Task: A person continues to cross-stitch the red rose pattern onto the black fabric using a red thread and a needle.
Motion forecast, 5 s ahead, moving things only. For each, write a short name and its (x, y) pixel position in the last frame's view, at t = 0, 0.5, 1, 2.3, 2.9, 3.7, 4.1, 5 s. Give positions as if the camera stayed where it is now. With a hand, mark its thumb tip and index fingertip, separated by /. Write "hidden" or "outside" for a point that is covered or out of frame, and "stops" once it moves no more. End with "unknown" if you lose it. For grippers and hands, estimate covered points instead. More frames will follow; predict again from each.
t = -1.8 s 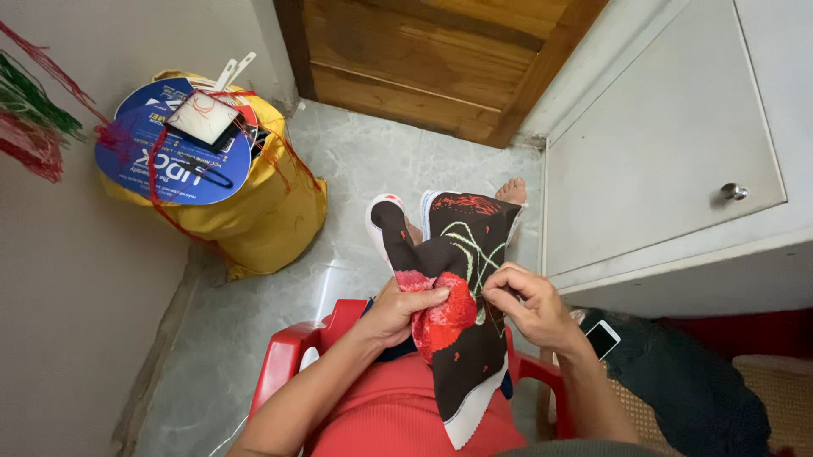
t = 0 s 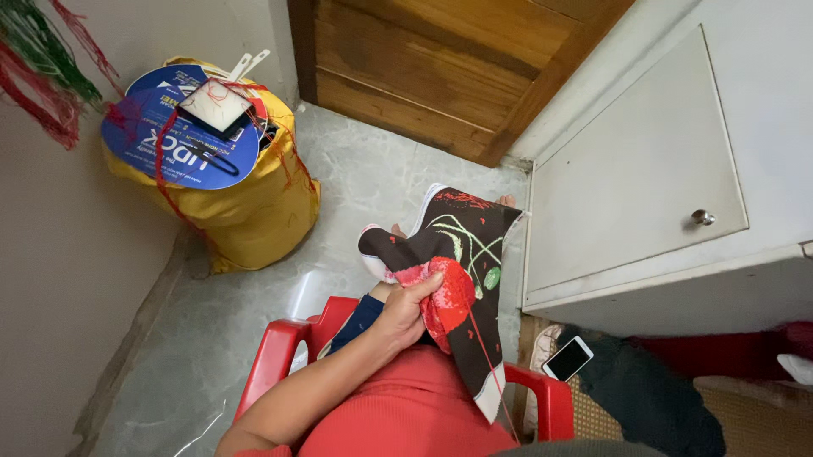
left hand: (445, 275)/(441, 267) (445, 280)/(438, 269) (436, 302)/(435, 290) (444, 313)/(439, 305) (445, 311)/(440, 295) (446, 309)/(443, 293) (447, 311)/(442, 288) (442, 312)/(441, 309)

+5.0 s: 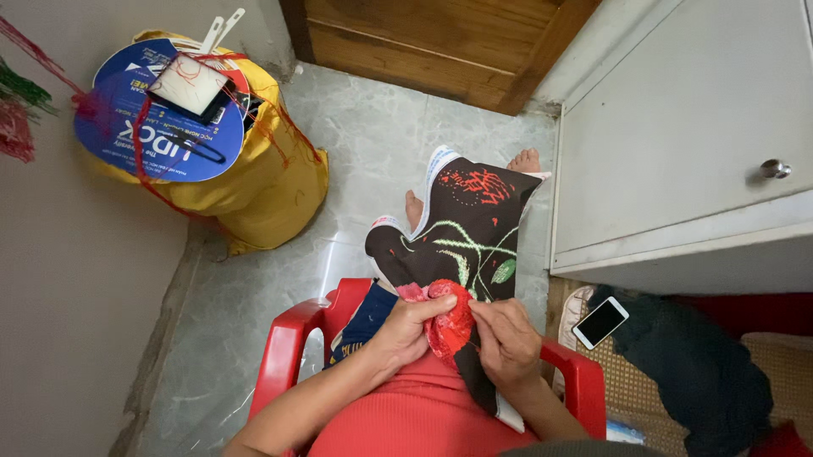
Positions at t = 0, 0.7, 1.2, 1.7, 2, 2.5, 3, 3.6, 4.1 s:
black cross-stitch fabric with red rose: (457, 260) (458, 261) (447, 266) (448, 266) (445, 271) (441, 274) (445, 275) (448, 269) (447, 266)
needle with red thread: (467, 301) (467, 308) (462, 297) (459, 298) (456, 290) (456, 286) (473, 280) (475, 335) (449, 315)
left hand: (454, 300)/(454, 297) (458, 303)/(461, 301) (459, 302)/(449, 287) (459, 304)/(451, 279) (462, 291)/(446, 293) (459, 292)/(439, 293) (461, 294)/(444, 283) (446, 288)/(439, 262) (451, 294)/(446, 280)
right hand: (479, 312)/(471, 303) (466, 314)/(471, 310) (471, 298)/(466, 303) (474, 301)/(466, 300) (462, 288)/(463, 294) (457, 288)/(461, 292) (478, 285)/(476, 279) (475, 352)/(486, 351) (454, 320)/(470, 335)

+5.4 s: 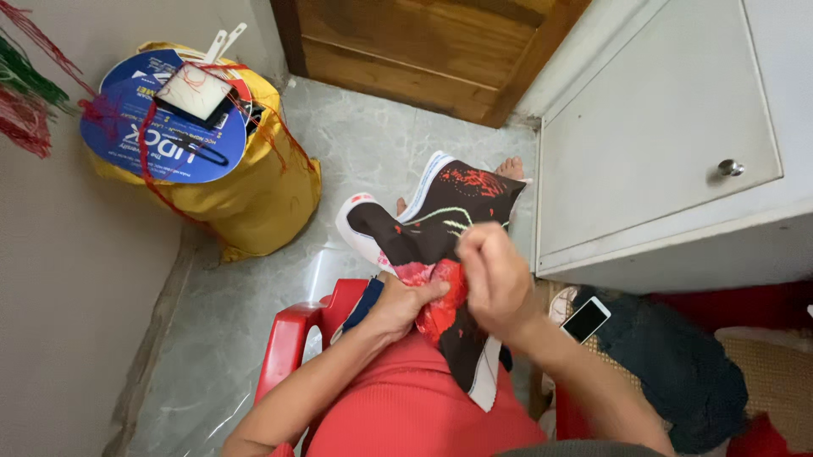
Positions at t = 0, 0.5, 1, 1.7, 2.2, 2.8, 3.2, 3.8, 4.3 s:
needle with red thread: (461, 241) (581, 197) (524, 231) (460, 270) (462, 305) (460, 291) (445, 306) (468, 288) (466, 288)
left hand: (460, 276)/(440, 272) (443, 281)/(433, 248) (453, 272)/(437, 265) (452, 263)/(438, 262) (443, 275)/(437, 251) (448, 280)/(441, 257) (450, 286)/(441, 267) (451, 285)/(438, 255) (452, 284)/(441, 258)
right hand: (466, 247)/(462, 256) (737, 131)/(733, 143) unknown

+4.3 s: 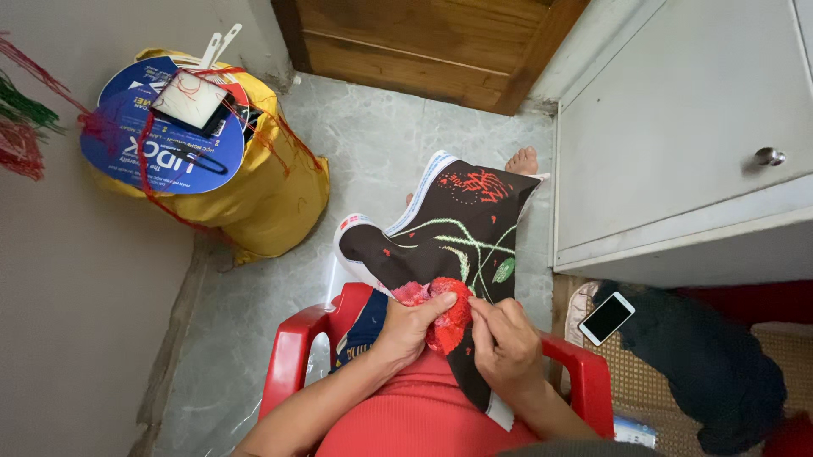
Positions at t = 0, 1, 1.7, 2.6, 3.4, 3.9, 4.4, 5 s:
black cross-stitch fabric with red rose: (450, 264) (454, 261) (452, 262) (449, 265) (437, 275) (441, 282) (443, 283) (453, 274)
needle with red thread: (467, 300) (464, 300) (461, 301) (461, 303) (455, 292) (534, 231) (495, 262) (461, 290)
left hand: (453, 295)/(442, 266) (452, 296)/(452, 293) (451, 297)/(451, 292) (452, 297)/(448, 286) (462, 295)/(443, 291) (444, 279)/(435, 271) (450, 276)/(436, 272) (455, 290)/(446, 288)
right hand: (480, 311)/(471, 299) (474, 307)/(467, 303) (471, 306)/(464, 300) (464, 307)/(468, 300) (465, 290)/(460, 291) (620, 183)/(618, 183) unknown

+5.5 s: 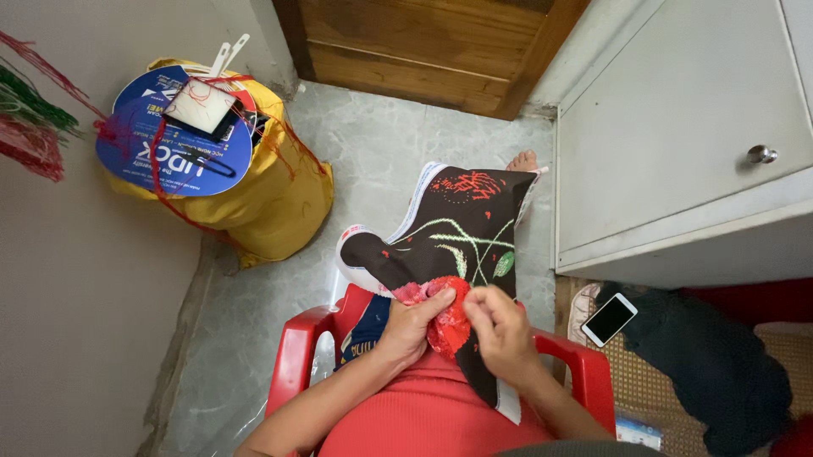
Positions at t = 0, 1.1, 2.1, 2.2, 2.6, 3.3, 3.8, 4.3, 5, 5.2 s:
left hand: (453, 293)/(447, 277) (458, 299)/(452, 279) (458, 297)/(453, 283) (457, 297)/(450, 274) (452, 291)/(451, 291) (453, 295)/(453, 292) (454, 295)/(452, 293) (452, 294)/(447, 280) stops
right hand: (472, 302)/(466, 313) (489, 308)/(476, 295) (488, 308)/(473, 294) (484, 307)/(472, 293) (476, 306)/(466, 295) (477, 304)/(469, 301) (473, 304)/(468, 301) stops

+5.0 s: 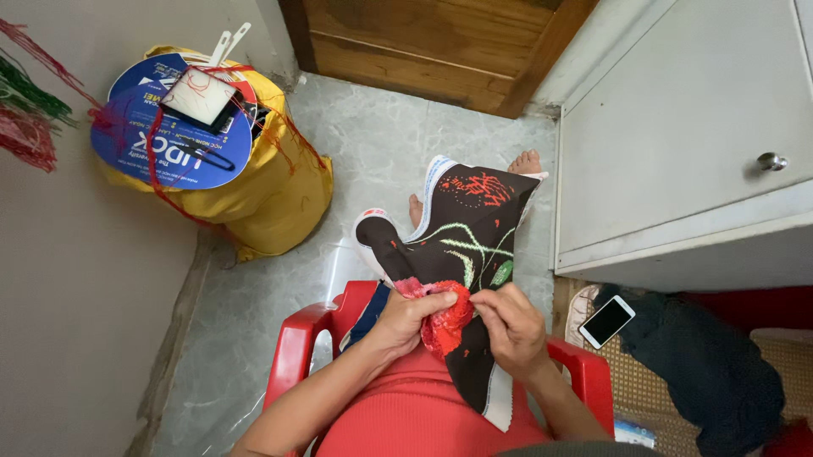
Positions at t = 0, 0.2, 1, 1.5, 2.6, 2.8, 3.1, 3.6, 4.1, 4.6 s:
needle with red thread: (469, 298) (468, 297) (467, 298) (469, 300) (483, 252) (525, 245) (625, 244) (605, 260) (458, 291) (439, 322)
left hand: (456, 296)/(452, 283) (455, 297)/(452, 279) (455, 296)/(451, 287) (460, 302)/(454, 282) (457, 282)/(445, 278) (449, 278)/(441, 267) (446, 284)/(442, 262) (454, 285)/(450, 284) (441, 289)/(433, 289) (447, 301)/(438, 302)
right hand: (481, 304)/(473, 297) (481, 303)/(472, 296) (480, 302)/(471, 296) (470, 300)/(475, 293) (496, 239)/(485, 245) (581, 207)/(579, 205) outside (591, 275)/(597, 245) (458, 294)/(456, 294) (446, 323)/(441, 321)

